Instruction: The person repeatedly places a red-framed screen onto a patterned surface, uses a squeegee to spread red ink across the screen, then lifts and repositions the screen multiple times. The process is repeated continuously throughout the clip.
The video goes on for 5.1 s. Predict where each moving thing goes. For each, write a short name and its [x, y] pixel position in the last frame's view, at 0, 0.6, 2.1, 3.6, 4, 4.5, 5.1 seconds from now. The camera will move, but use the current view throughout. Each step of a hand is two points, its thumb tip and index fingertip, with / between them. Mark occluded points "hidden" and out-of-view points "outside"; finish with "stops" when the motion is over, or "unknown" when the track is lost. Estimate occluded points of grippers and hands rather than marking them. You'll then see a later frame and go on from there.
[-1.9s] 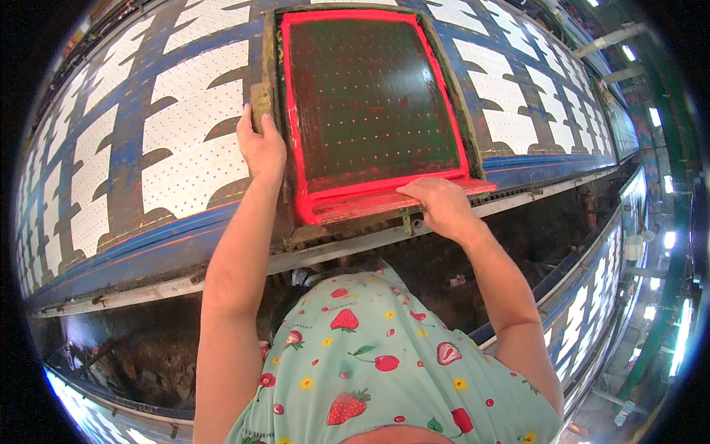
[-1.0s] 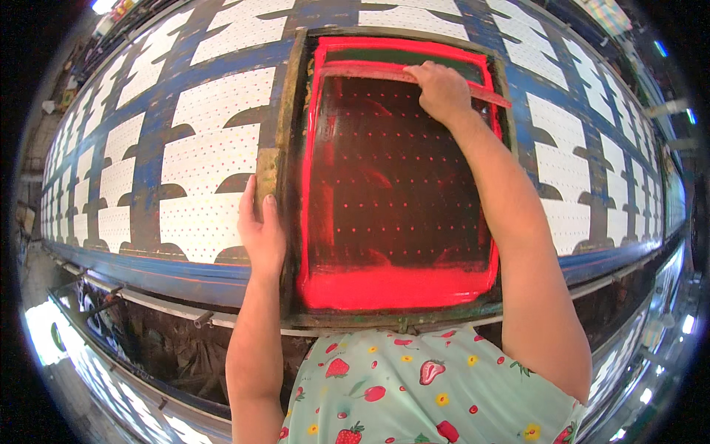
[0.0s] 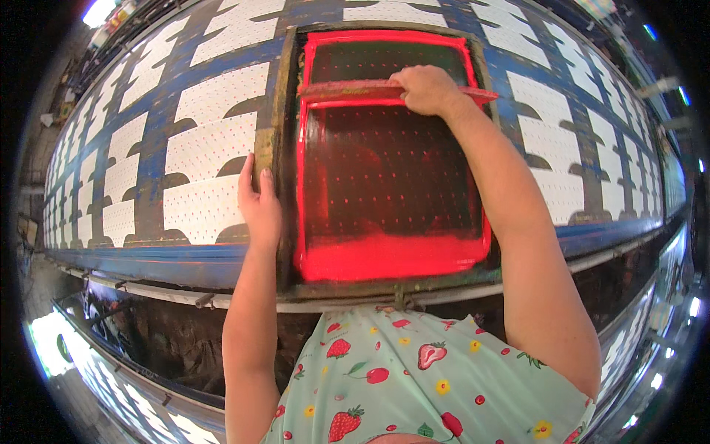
wooden printing screen with red border: [390, 153] [399, 154] [429, 151] [541, 164] [552, 166] [553, 158] [544, 158]
red ink-covered squeegee: [399, 91] [408, 262] [416, 281] [563, 259] [565, 242] [558, 217] [539, 85]
left hand: [264, 171]/[252, 155] [284, 157]/[259, 149] [267, 166]/[260, 157] [489, 169]/[475, 157] [486, 157]/[470, 139] [488, 159]/[475, 140] [487, 171]/[473, 150]
right hand: [408, 93]/[396, 87] [409, 272]/[402, 255] [507, 225]/[510, 206] [570, 265]/[571, 252] [571, 250]/[564, 238] [568, 227]/[562, 211] [545, 89]/[535, 78]

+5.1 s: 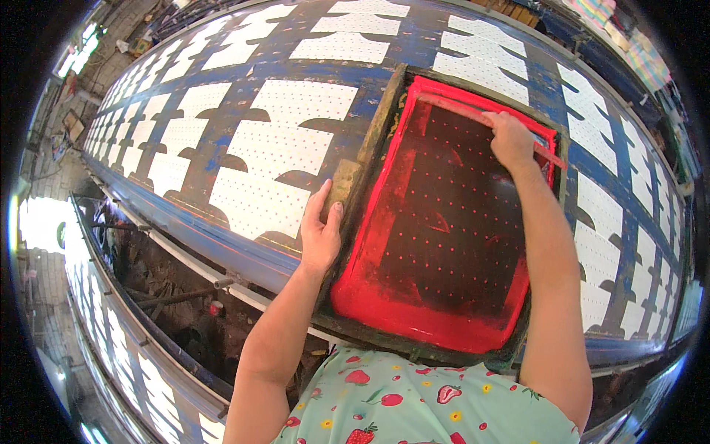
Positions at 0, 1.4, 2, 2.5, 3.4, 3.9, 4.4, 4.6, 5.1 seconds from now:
wooden printing screen with red border: [446, 213] [465, 220] [473, 231] [467, 224] [544, 246] [589, 273] [580, 265] [581, 267] [590, 276]
red ink-covered squeegee: [491, 125] [437, 326] [428, 338] [426, 339] [506, 354] [556, 361] [564, 363] [566, 363] [572, 353]
left hand: [338, 206]/[328, 181] [360, 194]/[335, 165] [342, 190]/[330, 178] [338, 196]/[334, 187] [427, 214]/[421, 199] [522, 262]/[519, 246] [532, 266]/[527, 250] [532, 264]/[526, 248] [533, 254]/[522, 231]
right hand: [499, 131]/[486, 116] [432, 333]/[431, 319] [499, 329]/[518, 313] [514, 312]/[536, 292] [573, 317]/[582, 299] [599, 330]/[607, 313] [590, 350]/[602, 336] [566, 371]/[571, 358] [574, 363]/[571, 350]

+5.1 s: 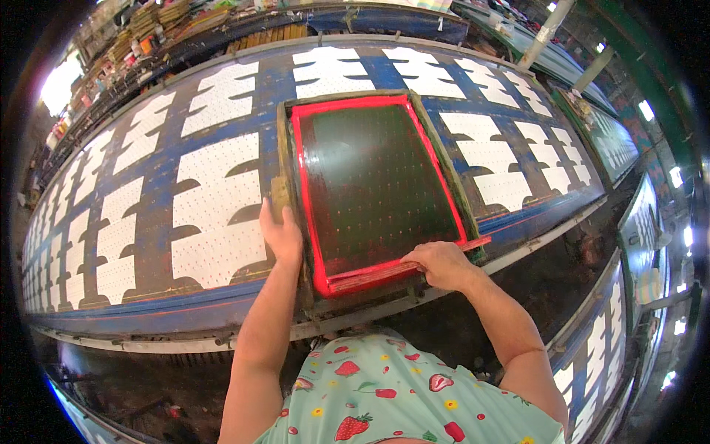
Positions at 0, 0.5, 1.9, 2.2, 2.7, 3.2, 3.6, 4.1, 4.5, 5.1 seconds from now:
wooden printing screen with red border: [375, 186] [370, 182] [370, 187] [370, 186] [377, 185] [363, 190] [379, 187] [382, 183] [420, 170] [487, 166]
red ink-covered squeegee: [410, 263] [395, 239] [360, 125] [382, 187] [403, 266] [412, 274] [406, 274] [409, 275] [449, 254] [517, 234]
left hand: [284, 208]/[265, 198] [287, 208]/[272, 198] [275, 217]/[262, 210] [279, 209]/[264, 202] [292, 200]/[266, 202] [279, 208]/[265, 211] [272, 211]/[263, 214] [272, 216]/[266, 215] [305, 195]/[298, 194] [428, 183]/[419, 180]
right hand: [426, 270]/[408, 262] [408, 242]/[390, 230] [367, 126]/[355, 125] [386, 187]/[375, 183] [399, 273]/[393, 260] [450, 235]/[450, 220] [453, 226]/[457, 203] [463, 223]/[461, 206] [489, 203]/[485, 189] [531, 202]/[528, 192]

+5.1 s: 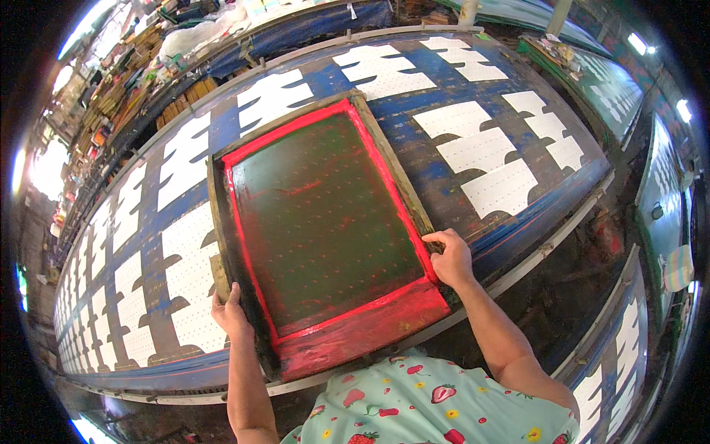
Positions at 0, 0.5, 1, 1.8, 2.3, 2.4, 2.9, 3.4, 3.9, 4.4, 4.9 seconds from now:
wooden printing screen with red border: [324, 231] [343, 222] [342, 224] [333, 224] [328, 230] [325, 230] [325, 228] [327, 225] [335, 224] stops
red ink-covered squeegee: [366, 333] [386, 324] [377, 318] [356, 266] [307, 149] [302, 140] [303, 138] [348, 240] [381, 319] stops
left hand: [235, 284]/[230, 280] [249, 279]/[243, 275] [246, 273]/[242, 272] [255, 269]/[246, 261] [251, 280]/[243, 274] [252, 283]/[243, 277] [250, 283]/[242, 278] [252, 270]/[245, 265] [248, 263]/[236, 258] [253, 274]/[240, 272] [251, 279]/[244, 276]
right hand: [434, 254]/[425, 239] [439, 256]/[436, 240] [388, 327]/[371, 317] [370, 267]/[348, 260] [320, 149]/[305, 149] [315, 139]/[301, 138] [314, 140]/[307, 138] [361, 240]/[348, 237] [380, 336]/[375, 311] [441, 257]/[441, 235] [443, 252]/[440, 226]

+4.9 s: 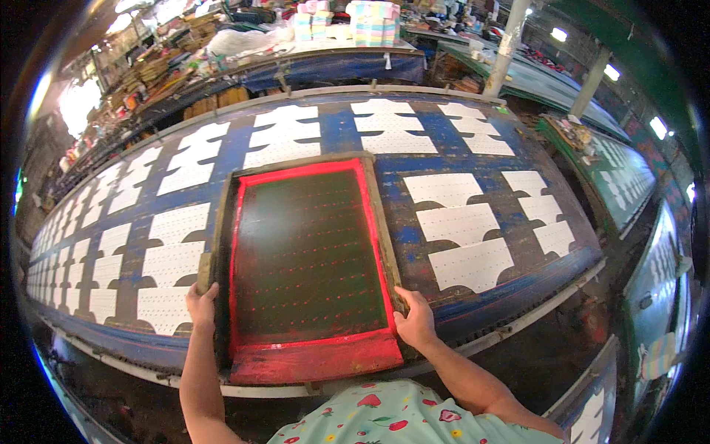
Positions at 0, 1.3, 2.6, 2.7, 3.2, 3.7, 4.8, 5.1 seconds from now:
wooden printing screen with red border: [305, 261] [434, 235] [462, 239] [461, 236] [457, 236] [454, 239] stops
red ink-covered squeegee: [316, 360] [454, 328] [489, 306] [492, 299] [492, 307] [457, 215] [447, 189] [476, 260]
left hand: [215, 285]/[211, 281] [340, 267]/[330, 260] [393, 257]/[377, 253] [388, 250]/[373, 249] [373, 228]/[367, 229] [369, 231]/[364, 230] [363, 234]/[356, 233] [365, 223]/[358, 225]
right hand: [395, 313]/[397, 288] [505, 274]/[499, 263] [496, 309]/[483, 300] [498, 304]/[484, 296] [494, 311]/[483, 301] [461, 217]/[448, 210] [449, 188]/[442, 187] [478, 262]/[469, 258]

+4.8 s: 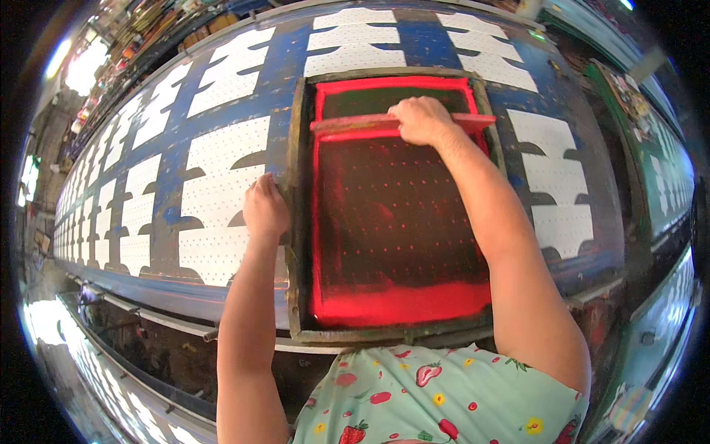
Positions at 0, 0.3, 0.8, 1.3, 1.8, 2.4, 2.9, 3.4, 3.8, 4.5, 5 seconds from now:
wooden printing screen with red border: [397, 200] [403, 194] [407, 188] [410, 194] [415, 194] [453, 186] [541, 187] [561, 188] [541, 187] [558, 190] [556, 190]
red ink-covered squeegee: [403, 121] [413, 232] [411, 315] [398, 296] [408, 309] [450, 305] [538, 289] [553, 283] [568, 284] [572, 273] [567, 237]
left hand: [269, 180]/[270, 177] [276, 165]/[278, 165] [275, 162]/[273, 164] [265, 184]/[254, 197] [282, 211]/[273, 204] [302, 201]/[294, 192] [443, 200]/[429, 187] [475, 198]/[461, 183] [487, 201]/[468, 187] [490, 192]/[468, 181] [488, 194]/[469, 183]
right hand: [404, 120]/[397, 117] [415, 236]/[404, 227] [392, 325]/[401, 305] [493, 271]/[501, 250] [494, 266]/[502, 239] [534, 251]/[536, 228] [582, 246]/[586, 224] [595, 244]/[598, 227] [587, 276]/[591, 260] [579, 278]/[570, 267] [572, 240]/[565, 227]

